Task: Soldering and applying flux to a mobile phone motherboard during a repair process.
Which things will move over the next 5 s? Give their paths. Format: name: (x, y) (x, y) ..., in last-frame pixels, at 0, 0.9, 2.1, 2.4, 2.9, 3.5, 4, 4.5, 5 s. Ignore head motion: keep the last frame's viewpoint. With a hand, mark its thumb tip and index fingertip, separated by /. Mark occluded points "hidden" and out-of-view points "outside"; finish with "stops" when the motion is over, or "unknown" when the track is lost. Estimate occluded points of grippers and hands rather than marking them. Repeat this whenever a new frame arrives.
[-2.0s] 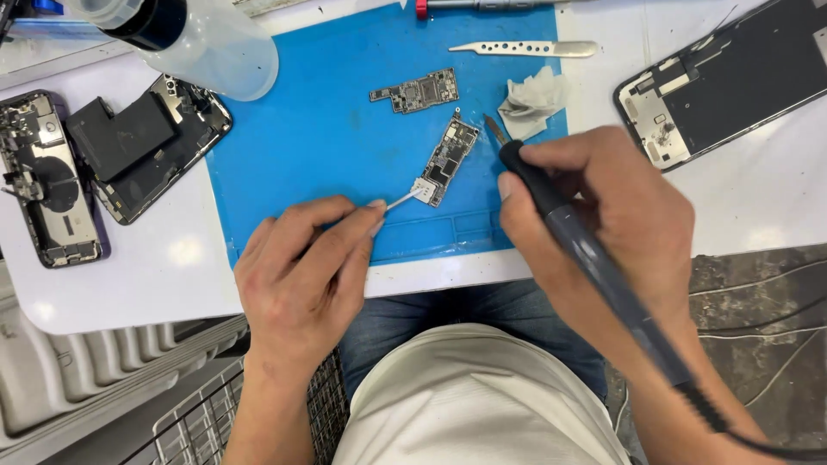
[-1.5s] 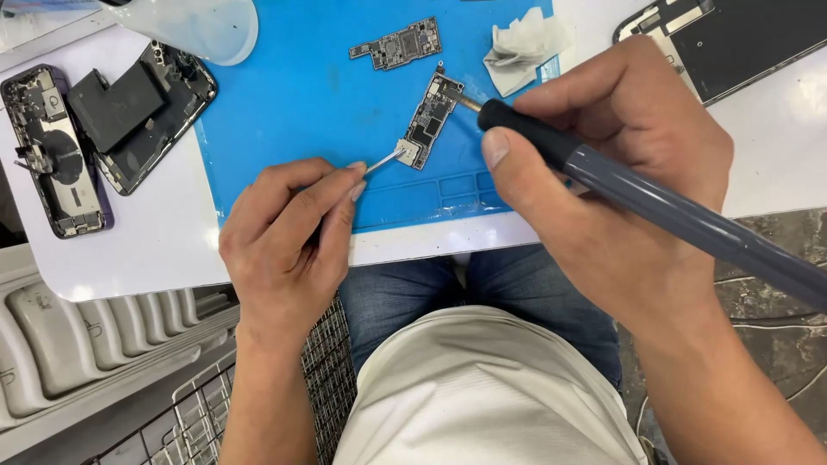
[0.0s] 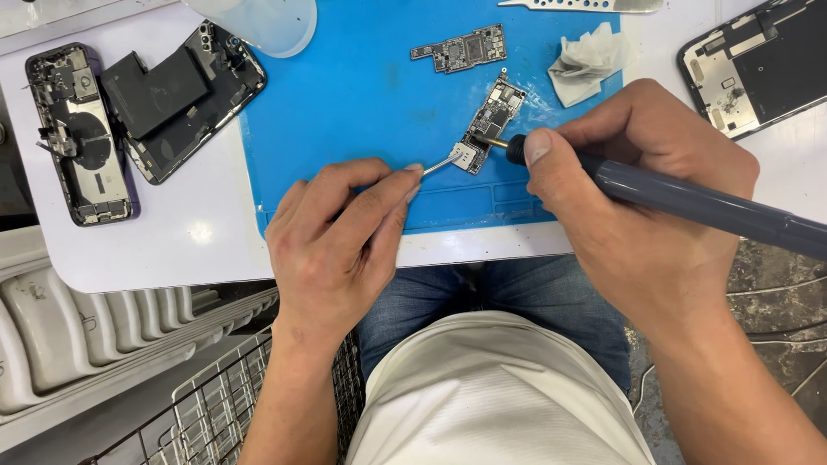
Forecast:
dark grey soldering iron: (659, 194) (659, 194) (782, 141) outside hidden hidden hidden hidden hidden
thin metal tweezers: (416, 176) (414, 176) (389, 189) (395, 194) (389, 198) (378, 201) (372, 209) (379, 193) (362, 203)
crumpled white wipe: (585, 65) (585, 65) (585, 65) (585, 65) (585, 65) (585, 65) (574, 102) (476, 127) (504, 76)
left hand: (405, 180)/(415, 174) (398, 180)/(414, 176) (385, 196)/(398, 188) (384, 206)/(402, 194) (393, 214)/(402, 194) (377, 210)/(384, 198) (363, 198)/(377, 202) (362, 193)/(385, 187) (367, 209)/(379, 189)
right hand: (537, 130)/(551, 152) (531, 135)/(544, 147) (657, 94)/(643, 71) unknown

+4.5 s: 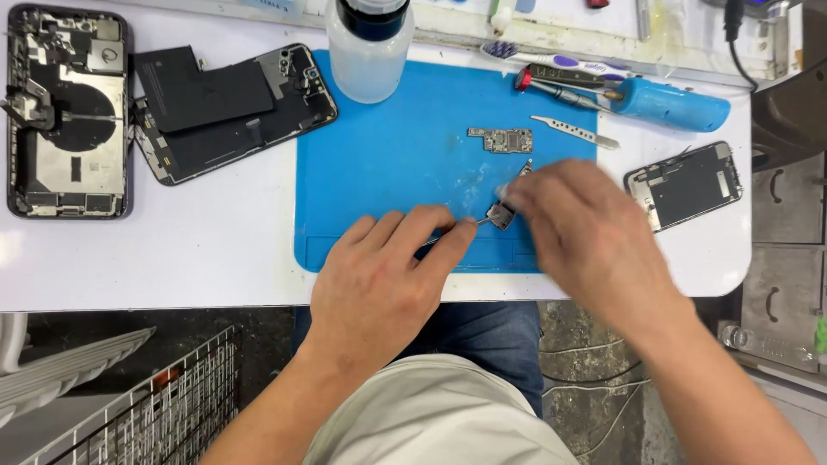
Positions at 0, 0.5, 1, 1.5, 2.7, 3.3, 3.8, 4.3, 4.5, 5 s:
crumpled white wipe: (505, 192) (535, 162) hidden hidden hidden hidden hidden (502, 193) hidden hidden
left hand: (438, 228)/(468, 226) (452, 241)/(463, 227) (438, 243)/(458, 234) (454, 257)/(471, 235) (457, 257)/(472, 239) (456, 245)/(465, 228) stops
right hand: (520, 200)/(511, 192) (542, 157)/(538, 154) outside outside (515, 214)/(511, 213) (514, 216)/(515, 211) (514, 209)/(519, 209) (514, 208)/(516, 201) (511, 209)/(517, 205) (525, 193)/(533, 194)

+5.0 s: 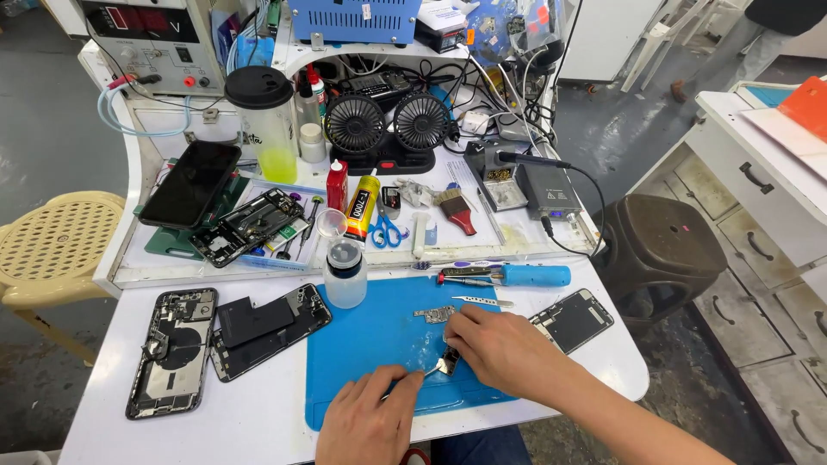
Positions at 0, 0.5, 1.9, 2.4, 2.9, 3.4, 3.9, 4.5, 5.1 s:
right hand: (451, 342)/(457, 342) (450, 348)/(454, 347) (446, 360)/(450, 360) (450, 356)/(451, 355) (444, 361)/(448, 363) (445, 364)/(447, 364) (447, 363)/(451, 364) (445, 359)/(451, 362) (444, 358)/(442, 351)

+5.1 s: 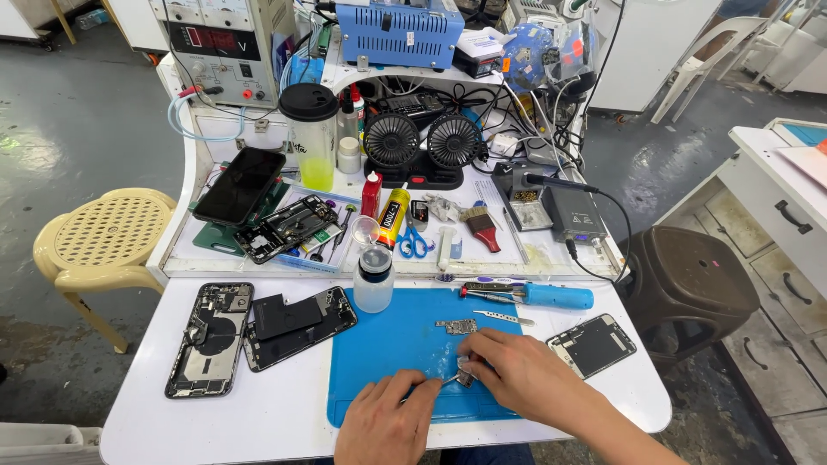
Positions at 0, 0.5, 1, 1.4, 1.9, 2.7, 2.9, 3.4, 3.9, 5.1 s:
crumpled white wipe: (464, 363) (467, 366) hidden hidden hidden hidden hidden (492, 356) (471, 344) (458, 356)
left hand: (436, 398)/(439, 385) (436, 397)/(438, 385) (435, 397)/(438, 385) (436, 397)/(439, 385) (436, 396)/(438, 386) (435, 397)/(437, 385) (436, 394)/(438, 385) (432, 387)/(438, 379) (430, 381)/(440, 377) (431, 378)/(441, 374)
right hand: (464, 365)/(462, 359) (470, 363)/(468, 367) (466, 358)/(473, 362) (465, 371)/(470, 375) (467, 369)/(468, 374) (466, 361)/(471, 363) (465, 364)/(472, 366) (493, 349)/(491, 353) (474, 341)/(477, 340) (463, 351)/(459, 353)

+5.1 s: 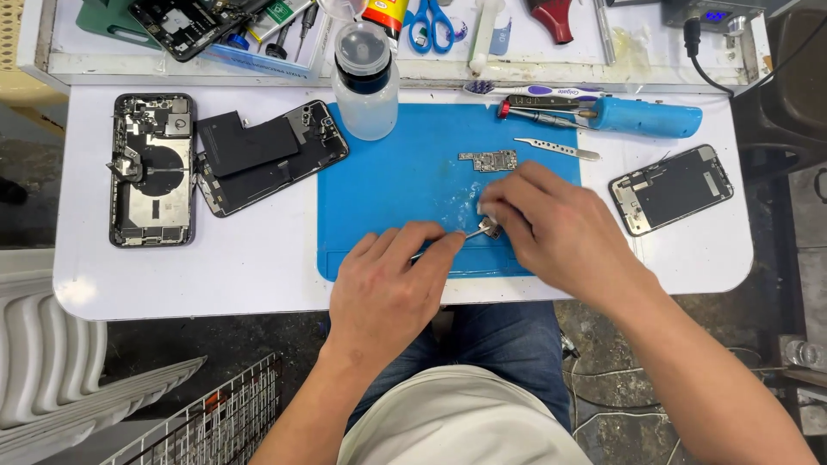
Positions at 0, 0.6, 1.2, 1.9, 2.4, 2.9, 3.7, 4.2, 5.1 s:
crumpled white wipe: (485, 209) (502, 205) (507, 235) (505, 231) (488, 211) (486, 214) (492, 206) (513, 199) (548, 187)
left hand: (445, 239)/(459, 236) (448, 239)/(459, 237) (448, 239)/(457, 240) (449, 238)/(457, 239) (449, 239)/(457, 238) (446, 236)/(457, 237) (449, 237)/(457, 237) (441, 256)/(465, 241) (447, 245)/(448, 232)
right hand: (493, 204)/(487, 204) (511, 203)/(506, 201) (502, 222)/(499, 215) (508, 224)/(500, 218) (493, 212)/(491, 209) (496, 217)/(497, 216) (500, 211)/(500, 209) (505, 215)/(510, 213) (556, 183)/(557, 182)

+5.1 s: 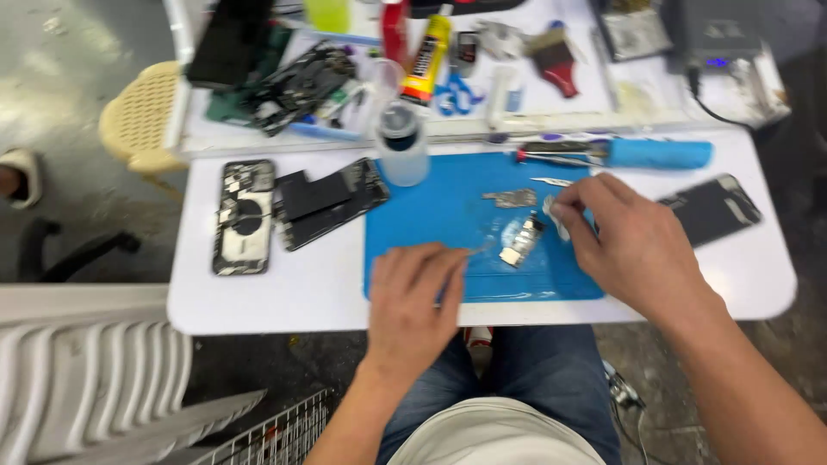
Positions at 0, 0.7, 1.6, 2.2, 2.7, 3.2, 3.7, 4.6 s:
phone motherboard with silver SIM slot: (522, 240) (522, 240) (556, 143) (513, 149) stops
thin metal tweezers: (455, 258) (459, 202) hidden hidden hidden hidden hidden hidden
crumpled white wipe: (556, 216) (574, 193) hidden hidden hidden hidden hidden hidden
left hand: (463, 267)/(464, 257) (540, 262)/(514, 239) (549, 141)/(561, 91) (512, 121)/(536, 89) (507, 126)/(528, 94) stops
right hand: (562, 211)/(565, 211) (571, 225)/(565, 204) (556, 157)/(572, 126) (545, 162)/(525, 172) (539, 167)/(524, 183) stops

